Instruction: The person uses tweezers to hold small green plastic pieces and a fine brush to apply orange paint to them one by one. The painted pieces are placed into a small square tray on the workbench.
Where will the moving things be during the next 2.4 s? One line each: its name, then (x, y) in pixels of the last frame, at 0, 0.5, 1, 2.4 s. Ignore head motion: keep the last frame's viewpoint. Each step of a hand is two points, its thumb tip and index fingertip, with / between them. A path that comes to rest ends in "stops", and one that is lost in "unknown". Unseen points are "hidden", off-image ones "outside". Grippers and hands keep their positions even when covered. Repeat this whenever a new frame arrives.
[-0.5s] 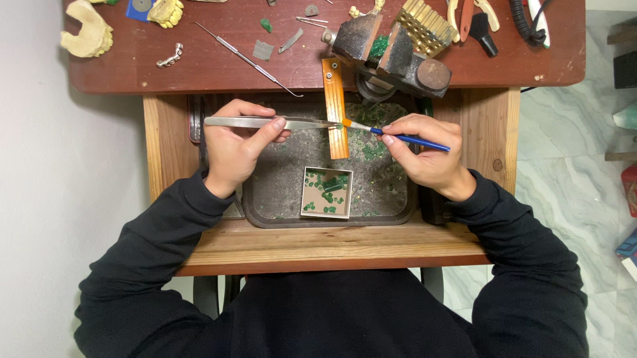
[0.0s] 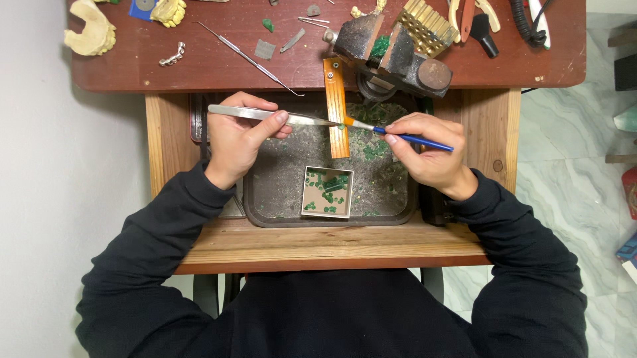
blue-handled brush with orange bristles: (398, 135) (397, 143) (399, 145) (391, 147)
left hand: (285, 114)/(275, 108) (296, 123)/(286, 117) stops
right hand: (388, 133)/(387, 132) (384, 139)/(385, 142) (385, 142)/(388, 144) (380, 146)/(381, 146)

